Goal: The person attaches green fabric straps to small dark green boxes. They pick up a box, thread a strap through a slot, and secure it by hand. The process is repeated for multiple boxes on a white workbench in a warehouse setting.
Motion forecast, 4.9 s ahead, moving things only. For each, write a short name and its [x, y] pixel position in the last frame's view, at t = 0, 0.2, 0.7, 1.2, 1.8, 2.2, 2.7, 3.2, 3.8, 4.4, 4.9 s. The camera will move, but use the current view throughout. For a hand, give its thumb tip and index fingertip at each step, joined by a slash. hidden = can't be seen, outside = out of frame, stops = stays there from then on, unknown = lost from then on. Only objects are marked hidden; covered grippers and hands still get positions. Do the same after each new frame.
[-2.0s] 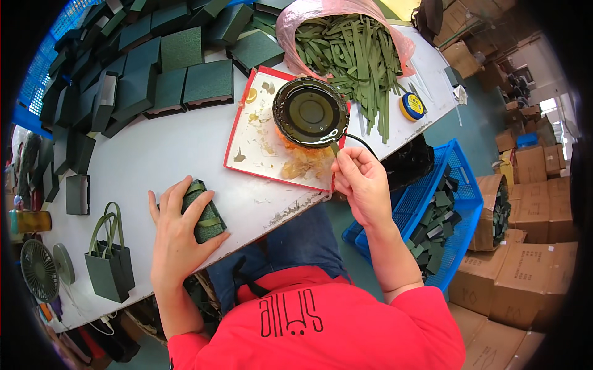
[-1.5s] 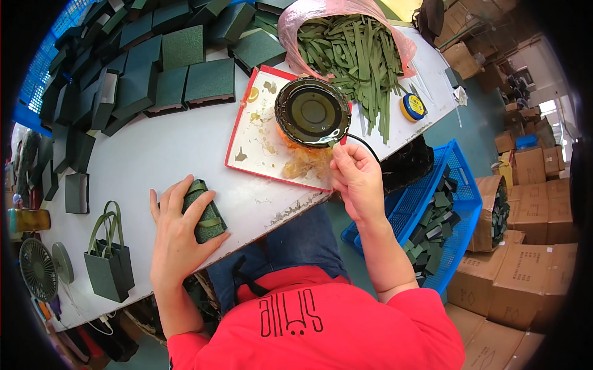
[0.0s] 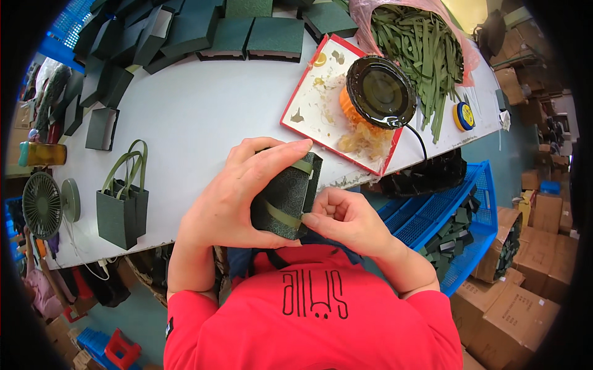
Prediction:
dark green box with strap handles: [285, 194] [286, 196] [288, 199] [285, 183] [262, 197] [274, 196] [280, 197] [286, 201] [292, 211] stops
green fabric strap: [310, 220] [310, 222] [315, 213] [320, 202] [350, 198] [344, 185] [343, 182] [327, 218] [322, 238] [324, 231] [321, 226]
left hand: [288, 235]/[302, 148] [285, 236]/[304, 153] [288, 235]/[312, 164] [293, 223]/[299, 141] [269, 235]/[272, 159] [280, 233]/[290, 163] [280, 234]/[298, 165] [291, 241]/[306, 160] [294, 253]/[315, 167] [289, 249]/[317, 177] [291, 247]/[319, 174]
right hand: [306, 219]/[314, 220] [304, 223]/[315, 224] [303, 225]/[308, 230] [318, 238]/[321, 258] [410, 178]/[398, 163] [402, 147]/[393, 151] [393, 130]/[389, 141] [365, 181]/[363, 185] [324, 193]/[326, 201] [326, 189]/[315, 200] [315, 194]/[315, 203]

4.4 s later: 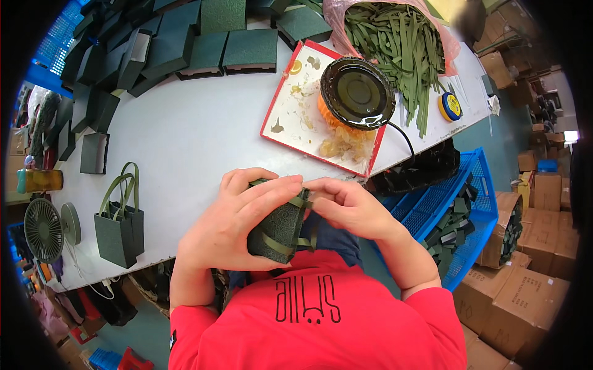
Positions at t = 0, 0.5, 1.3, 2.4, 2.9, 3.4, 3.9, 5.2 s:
dark green box with strap handles: [278, 224] [280, 223] [276, 210] [264, 212] [208, 189] [171, 178] [163, 190] [163, 190]
green fabric strap: [312, 237] [310, 232] [311, 190] [297, 183] [274, 159] [215, 141] stops
left hand: [281, 257]/[298, 185] [282, 255]/[300, 182] [283, 242]/[290, 175] [280, 240]/[269, 163] [234, 212]/[199, 155] [198, 198]/[149, 147] [136, 206]/[124, 196] [122, 219]/[120, 214]
right hand: [311, 195]/[302, 207] [302, 201]/[303, 209] [300, 213]/[299, 215] [282, 233]/[275, 213] [319, 197]/[315, 196] [326, 204]/[328, 211] [309, 211]/[304, 205] [304, 213]/[299, 209]

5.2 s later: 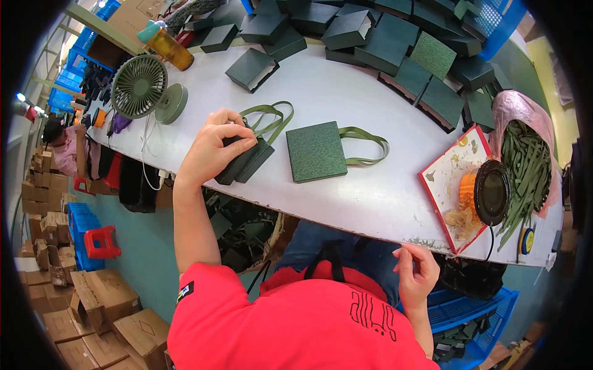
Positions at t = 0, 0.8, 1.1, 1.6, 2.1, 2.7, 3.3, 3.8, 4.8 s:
dark green box with strap handles: [316, 152] [316, 152] [316, 152] [336, 158] [360, 184] [359, 201] [350, 221] [352, 223] [349, 213]
green fabric strap: [381, 150] [381, 150] [381, 150] [385, 160] [399, 192] [403, 203] [395, 240] [386, 242] [389, 225]
left hand: [249, 142]/[250, 137] [319, 234]/[305, 239] [372, 286]/[390, 274] [335, 183]/[355, 128] [356, 208]/[389, 174] [352, 226]/[385, 189] [341, 253]/[380, 190] [338, 264]/[379, 178] [344, 250]/[374, 178]
right hand: [402, 251]/[402, 245] [395, 253]/[395, 248] [398, 253]/[399, 247] [391, 231]/[387, 223] [378, 208]/[374, 214] [386, 224]/[384, 220] [415, 215]/[412, 206] [394, 235]/[388, 216] [368, 249]/[376, 235]

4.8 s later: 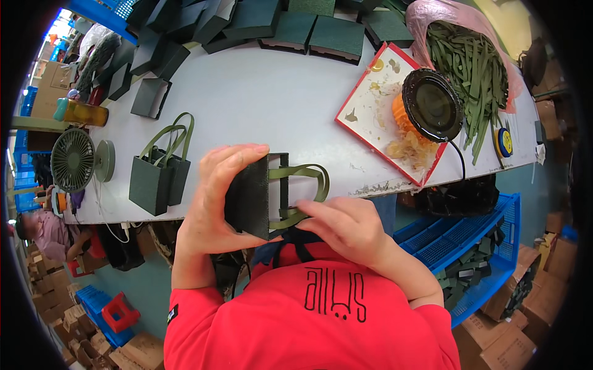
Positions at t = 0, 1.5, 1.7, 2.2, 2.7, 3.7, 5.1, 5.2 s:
dark green box with strap handles: [257, 196] [163, 197] [148, 241] hidden hidden hidden hidden hidden
green fabric strap: [320, 188] [167, 150] hidden hidden hidden hidden hidden hidden
dark green box with strap handles: [148, 186] [121, 240] hidden hidden hidden hidden hidden hidden
dark green box with strap handles: [176, 179] [135, 218] hidden hidden hidden hidden hidden hidden
left hand: [280, 232]/[256, 152] [184, 197]/[158, 174] [154, 237]/[131, 226] [349, 231]/[363, 224] [354, 234]/[367, 231] [364, 211]/[372, 210] [348, 238]/[358, 231] [345, 248]/[355, 243]
right hand: [307, 221]/[302, 206] [434, 195]/[431, 193] [409, 201]/[410, 201] [372, 240]/[374, 235] [364, 229]/[365, 230] [376, 206]/[371, 218] [415, 209]/[406, 216] [443, 201]/[441, 201]

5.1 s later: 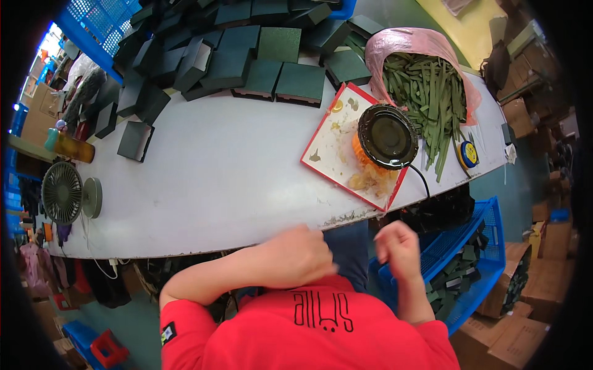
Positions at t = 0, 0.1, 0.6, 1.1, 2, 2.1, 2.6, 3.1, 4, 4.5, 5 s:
plain dark green box: [300, 84] [300, 84] [305, 84] [244, 128] [243, 175] [247, 177] [337, 268] [244, 184] stops
green fabric strap: hidden hidden hidden [457, 152] [455, 159] [449, 171] [395, 209] [369, 227] hidden hidden [354, 260]
left hand: [323, 264]/[331, 257] [320, 273]/[329, 268] [297, 84]/[303, 71] [242, 158]/[234, 112] [244, 198]/[240, 147] [250, 200]/[241, 146] [322, 292]/[358, 240] [284, 221]/[297, 174] [382, 261]/[398, 248] [362, 257]/[360, 254] [362, 261]/[367, 246]
right hand: [383, 232]/[377, 239] [411, 220]/[410, 221] [452, 191]/[450, 184] [463, 168]/[466, 170] [456, 176]/[457, 176] [450, 182]/[448, 178] [388, 237]/[382, 217] [367, 235]/[361, 233] [383, 303]/[358, 253] [451, 235]/[455, 223] [450, 248]/[455, 229]

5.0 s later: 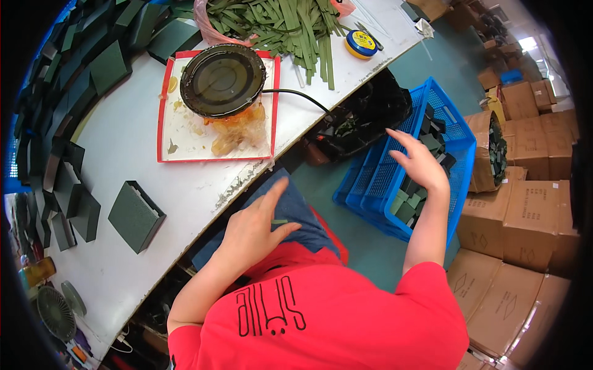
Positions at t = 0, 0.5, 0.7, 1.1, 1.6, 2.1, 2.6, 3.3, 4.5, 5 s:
plain dark green box: [137, 216] [137, 216] [137, 216] [137, 216] [137, 216] [137, 216] [137, 216] [178, 201] [165, 208] [183, 219]
green fabric strap: [280, 222] [295, 214] [282, 204] [263, 202] [235, 199] [219, 210] [241, 167] [274, 113] [273, 113] [219, 229]
left hand: [289, 219]/[285, 200] [314, 216]/[313, 179] [301, 203]/[301, 193] [288, 222]/[290, 201] [243, 206]/[263, 184] [224, 214]/[242, 185] [229, 221]/[240, 188] [198, 224]/[163, 172] [193, 230]/[147, 177] [208, 248]/[173, 176]
right hand: [394, 152]/[389, 128] [361, 197]/[297, 199] [384, 205]/[324, 188] [470, 140]/[445, 114] [280, 191]/[268, 178] [267, 191]/[259, 181] [244, 222]/[232, 208] [277, 114]/[276, 123] [273, 117]/[275, 125] [219, 233]/[232, 231]

